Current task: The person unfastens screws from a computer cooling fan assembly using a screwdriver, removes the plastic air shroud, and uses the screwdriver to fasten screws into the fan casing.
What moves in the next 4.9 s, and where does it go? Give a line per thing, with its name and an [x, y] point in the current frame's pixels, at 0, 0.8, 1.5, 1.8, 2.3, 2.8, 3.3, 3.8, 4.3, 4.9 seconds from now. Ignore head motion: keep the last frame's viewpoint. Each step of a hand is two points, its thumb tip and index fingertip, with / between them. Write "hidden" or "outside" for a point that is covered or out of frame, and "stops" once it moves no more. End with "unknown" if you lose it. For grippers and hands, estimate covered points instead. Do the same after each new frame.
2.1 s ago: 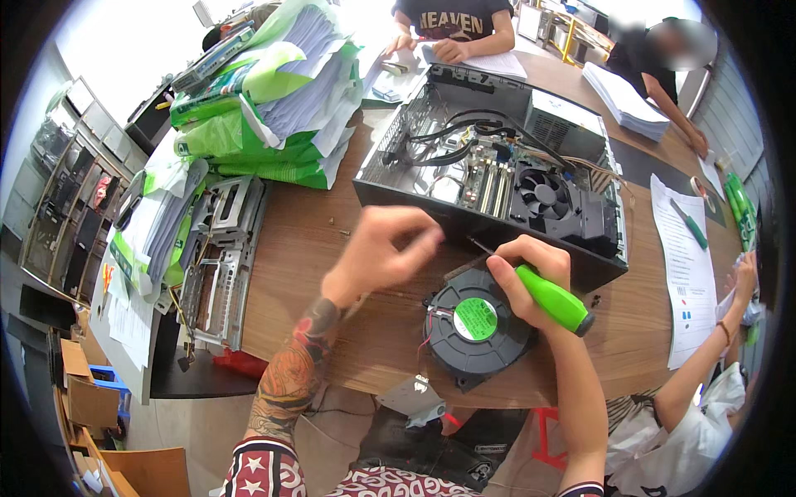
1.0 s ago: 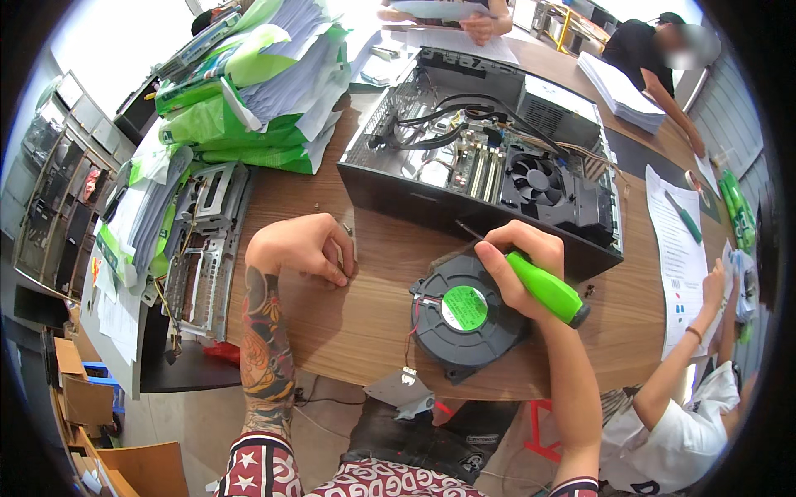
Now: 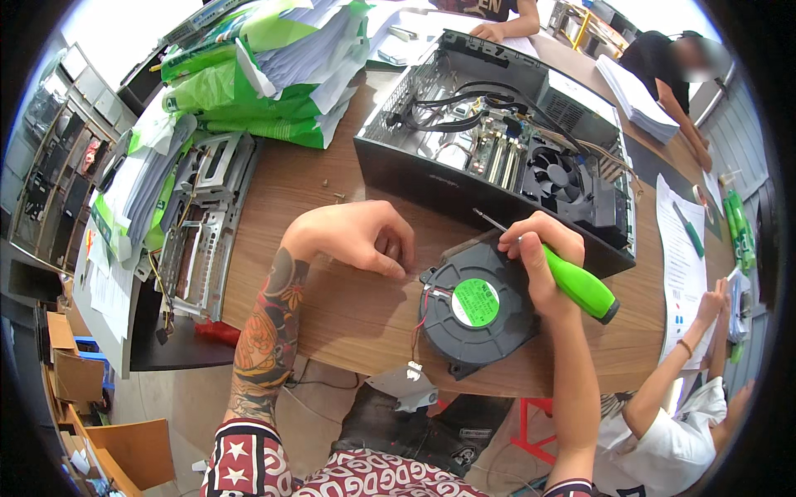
green-handled screwdriver: [562, 273] [563, 274] [560, 276] [556, 276] [565, 273] [589, 269] hidden hidden hidden [545, 274]
black blower fan with green label: [478, 307] [484, 309] [485, 313] [483, 313] [487, 309] [514, 307] [583, 284] [600, 278] [616, 272] [476, 311]
left hand: [406, 275]/[405, 263] [420, 290]/[426, 273] [423, 293]/[437, 274] [426, 290]/[443, 271] [433, 287]/[458, 261] [463, 286]/[474, 265] unknown
right hand: [514, 233]/[510, 241] [512, 237]/[512, 243] [508, 240]/[513, 243] [506, 242]/[510, 243] [520, 235]/[516, 243] [563, 229]/[548, 239] [596, 189]/[587, 197] unknown

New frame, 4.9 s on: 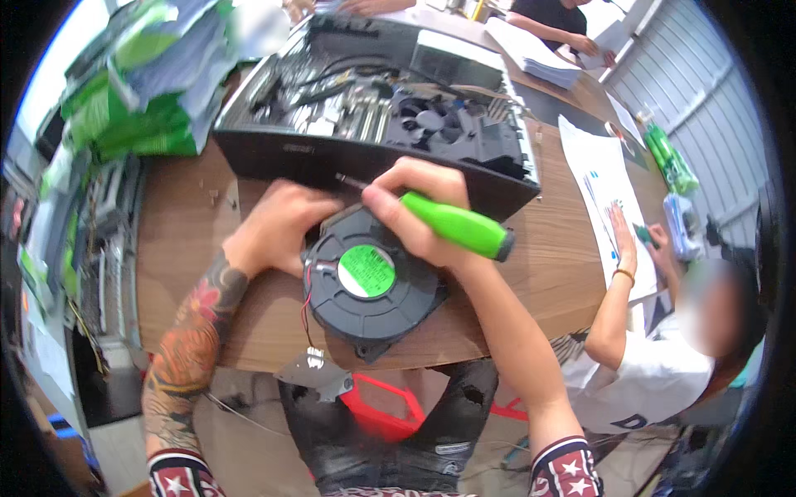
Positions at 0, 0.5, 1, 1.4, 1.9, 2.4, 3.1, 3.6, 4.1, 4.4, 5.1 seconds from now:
green-handled screwdriver: [435, 217] [409, 212] [411, 209] [463, 196] [458, 196] [462, 195] [461, 197] [454, 196] [453, 199] [456, 198] [457, 194]
black blower fan with green label: [368, 276] [367, 280] [362, 278] [358, 288] stops
small silver screw: hidden hidden hidden [342, 197] [338, 186] [337, 182] [344, 186] [341, 187] stops
left hand: [328, 269]/[341, 219] [317, 269]/[334, 219] [315, 236]/[322, 208] [335, 191]/[337, 179] [329, 186]/[333, 171] [328, 188]/[334, 173] [332, 194]/[336, 181] [329, 195]/[337, 183] stops
right hand: [369, 197]/[376, 197] [362, 195]/[374, 200] [360, 191]/[371, 196] [413, 165]/[382, 195] [417, 161]/[382, 194] [429, 154]/[386, 191] [432, 161]/[386, 193] [404, 166]/[383, 190] [404, 177]/[382, 201] [408, 174]/[382, 204] [407, 170]/[383, 204]

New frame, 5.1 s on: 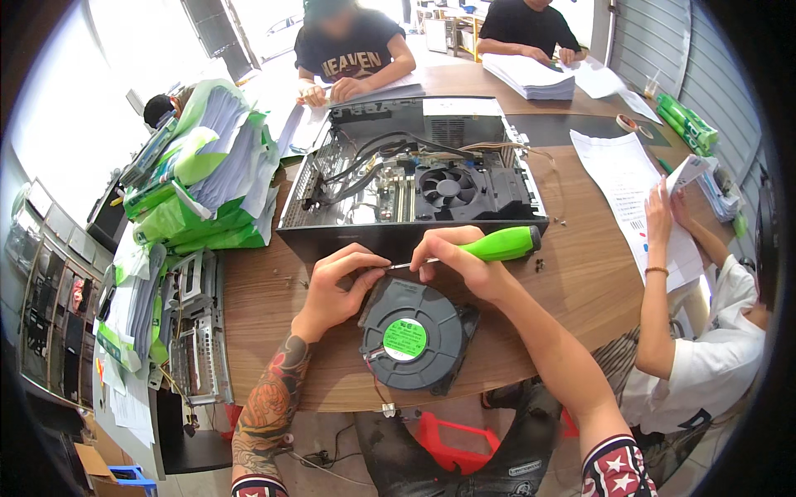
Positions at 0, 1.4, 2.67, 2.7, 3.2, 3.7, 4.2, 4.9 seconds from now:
green-handled screwdriver: [474, 250] [476, 251] [537, 214] [535, 216] [520, 217] [481, 236] [486, 228] [469, 274]
small silver screw: [389, 267] [382, 266] [474, 301] [474, 301] [472, 297] hidden hidden hidden
left hand: [381, 272]/[386, 263] [366, 259]/[376, 253] [375, 263]/[382, 261] stops
right hand: [429, 242]/[420, 270] [432, 238]/[421, 269] [523, 183]/[508, 268] [520, 185]/[506, 270] [495, 208]/[487, 276] [418, 264]/[447, 288] [433, 238]/[459, 269] [409, 260]/[434, 269]

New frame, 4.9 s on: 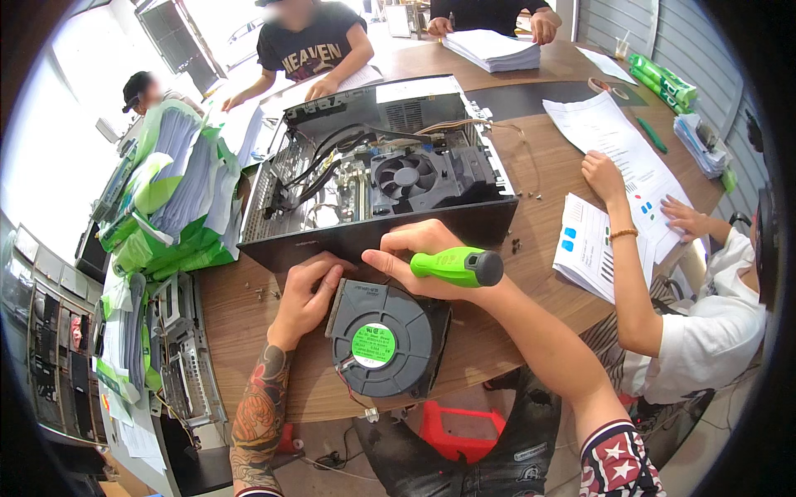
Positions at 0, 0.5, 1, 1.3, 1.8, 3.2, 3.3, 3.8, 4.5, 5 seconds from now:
green-handled screwdriver: [435, 266] [423, 252] [440, 263] [442, 269] [457, 252] [456, 246] [458, 246] [457, 249] [452, 258] [448, 263]
left hand: [341, 269]/[349, 268] [363, 295]/[373, 273] [374, 300]/[379, 278] [373, 295]/[378, 274] [364, 280]/[370, 271] [359, 277]/[356, 267] stops
right hand: [369, 260]/[399, 265] [363, 256]/[385, 276] [363, 251]/[384, 276] [368, 250]/[390, 275] [379, 232]/[393, 275] [378, 232]/[384, 280] [377, 233]/[385, 281] [373, 237]/[386, 283] [366, 246]/[386, 285] [362, 252]/[380, 285]

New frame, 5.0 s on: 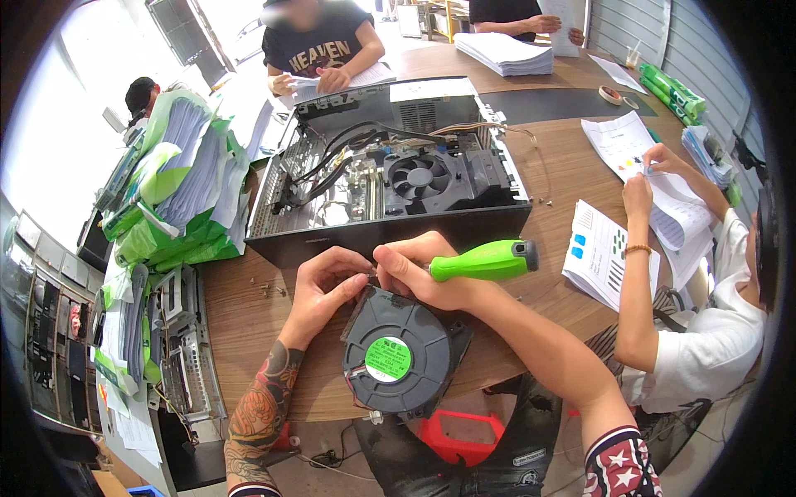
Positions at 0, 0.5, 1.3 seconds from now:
green-handled screwdriver: [460, 266] [492, 226] [473, 209]
small silver screw: [372, 273] [400, 280] [443, 308]
left hand: [366, 277]/[367, 263] [365, 279]/[375, 279] [374, 306]/[368, 300]
right hand: [375, 252]/[390, 285] [410, 213]/[430, 281] [418, 213]/[462, 294]

